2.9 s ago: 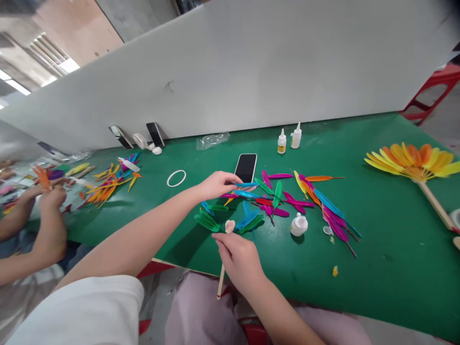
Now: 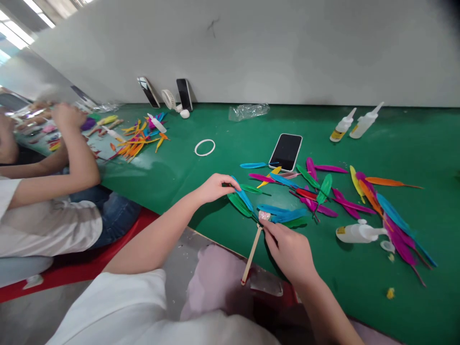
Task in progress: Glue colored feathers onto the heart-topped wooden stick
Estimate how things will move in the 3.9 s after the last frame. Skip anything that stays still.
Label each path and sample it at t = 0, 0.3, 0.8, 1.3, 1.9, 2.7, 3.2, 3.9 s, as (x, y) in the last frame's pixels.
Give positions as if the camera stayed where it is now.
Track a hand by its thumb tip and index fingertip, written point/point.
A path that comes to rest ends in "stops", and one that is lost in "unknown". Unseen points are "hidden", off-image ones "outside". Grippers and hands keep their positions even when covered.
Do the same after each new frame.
blue feather: (244, 198) (245, 197) (248, 194) (257, 187) stops
red feather: (307, 195) (307, 195) (307, 195) (307, 195) (307, 195) (299, 194) (280, 158) (282, 171)
left hand: (236, 190)/(239, 191) (233, 186)/(242, 184) (244, 187)/(246, 174) (268, 164)/(267, 144) (297, 205)/(292, 205) (299, 188)/(299, 186) (288, 174)/(289, 159) (299, 198)/(307, 200)
right hand: (269, 230)/(260, 221) (269, 231)/(259, 221) (269, 232)/(258, 221) (267, 231)/(259, 221) (260, 243)/(251, 233) (260, 242)/(256, 229) (266, 237)/(259, 228) (263, 241)/(256, 234)

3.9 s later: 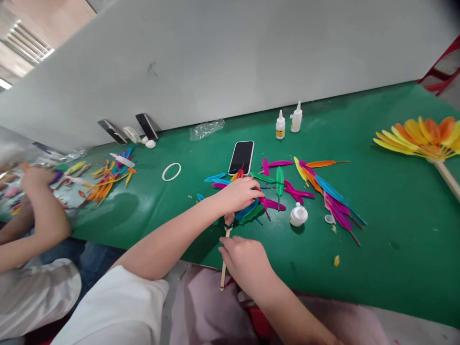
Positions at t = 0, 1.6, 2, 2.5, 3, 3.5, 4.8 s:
orange feather: (321, 164) (327, 148) (230, 188) (209, 208) (211, 212) (213, 213) (218, 193)
left hand: (254, 198)/(263, 197) (318, 152)/(313, 154) (221, 190)/(225, 190) (203, 203)/(207, 204) (205, 205)/(209, 206) (207, 207)/(211, 208) (214, 184)/(220, 174)
right hand: (225, 249)/(221, 243) (216, 266)/(216, 263) (223, 248)/(217, 244) (234, 229)/(227, 217) (234, 229)/(228, 219) (235, 231)/(229, 222) (232, 230)/(225, 218)

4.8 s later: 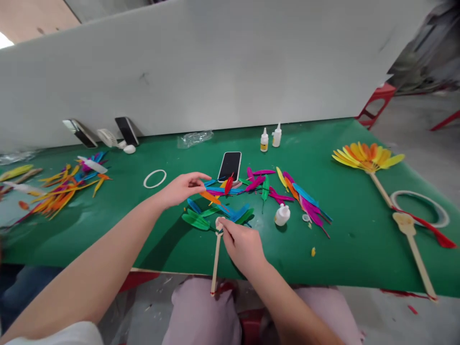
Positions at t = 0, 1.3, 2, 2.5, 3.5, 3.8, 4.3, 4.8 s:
heart-topped wooden stick with feathers: (218, 247) (212, 255) (208, 267) (219, 260) (226, 258) stops
orange feather: (211, 197) (224, 190) stops
orange feather: (291, 188) (284, 191) (302, 167) (215, 219) (215, 213) (213, 212) (213, 212) (215, 222)
small pale pink feather: hidden hidden (301, 183) (229, 229) (238, 222) (239, 221) (235, 225) (236, 208)
left hand: (207, 189)/(212, 180) (217, 278)/(229, 270) (209, 256)/(220, 249) (200, 213)/(203, 210) (202, 210)/(206, 201) (201, 209)/(206, 200) (202, 209)/(206, 201) (205, 216)/(210, 204)
right hand: (225, 231)/(217, 222) (298, 201)/(301, 202) (304, 190)/(313, 194) (226, 233)/(230, 233) (225, 243)/(238, 245) (231, 241)/(238, 249) (231, 239)/(242, 248) (246, 203)/(256, 192)

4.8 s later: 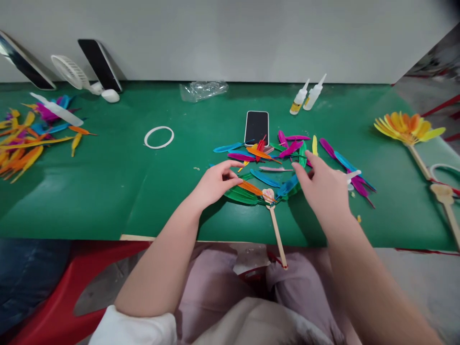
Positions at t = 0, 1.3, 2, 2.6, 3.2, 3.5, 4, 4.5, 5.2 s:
blue feather: (216, 172) (216, 172) (216, 172) (225, 177) (222, 180) stops
orange feather: (251, 189) (244, 188) (247, 189) (244, 188) (244, 188) (244, 190) (248, 184) (273, 223) (253, 226)
glue bottle with yellow label: (348, 179) (348, 179) (348, 179) (348, 179) (348, 179) (348, 179) (350, 187) (348, 231) (360, 221)
left hand: (243, 181)/(245, 168) (235, 172)/(238, 166) (240, 181)/(243, 167) (218, 163)/(220, 157) (227, 177)/(224, 167) (244, 180)/(238, 165) (248, 181)/(247, 167) (260, 228)/(263, 225) (236, 232)/(253, 229)
right hand: (297, 167)/(304, 156) (281, 209)/(269, 202) (279, 209)/(268, 201) (276, 210)/(270, 207) (289, 207)/(276, 199) (347, 201)/(374, 189) (341, 190)/(347, 181) (303, 227)/(316, 218) (363, 227)/(364, 209)

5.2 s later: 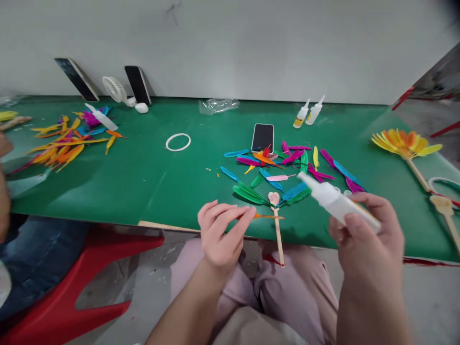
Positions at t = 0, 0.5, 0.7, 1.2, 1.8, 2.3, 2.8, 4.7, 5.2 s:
orange feather: (255, 216) (258, 224) (261, 227) stops
glue bottle with yellow label: (344, 207) (342, 195) (318, 193) (311, 198) (311, 198) (317, 201) (320, 201) (330, 210) (358, 189)
left hand: (241, 216)/(255, 212) (252, 221)/(263, 222) (253, 221)/(264, 225) (258, 222)/(269, 227) (258, 222)/(269, 228) (257, 221)/(267, 226) (259, 222)/(268, 226) (260, 223)/(272, 230) (256, 221)/(267, 227)
right hand: (346, 211)/(349, 199) (409, 187)/(334, 182) (354, 180)/(309, 179) (326, 185)/(303, 187) (329, 183)/(306, 190) (341, 189)/(311, 192) (353, 193)/(315, 195) (356, 197)/(320, 204) (406, 186)/(356, 171)

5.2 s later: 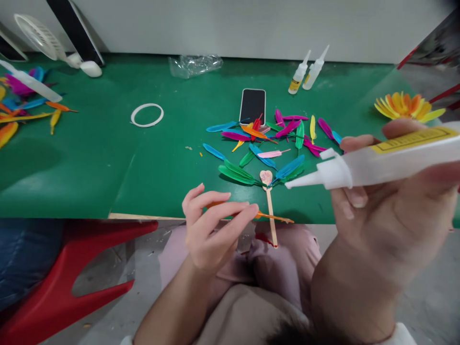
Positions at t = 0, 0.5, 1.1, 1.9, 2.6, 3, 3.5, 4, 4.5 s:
glue bottle with yellow label: (395, 159) (373, 167) (350, 175) (338, 175) (332, 168) (325, 169) (328, 173) (343, 172) (328, 175)

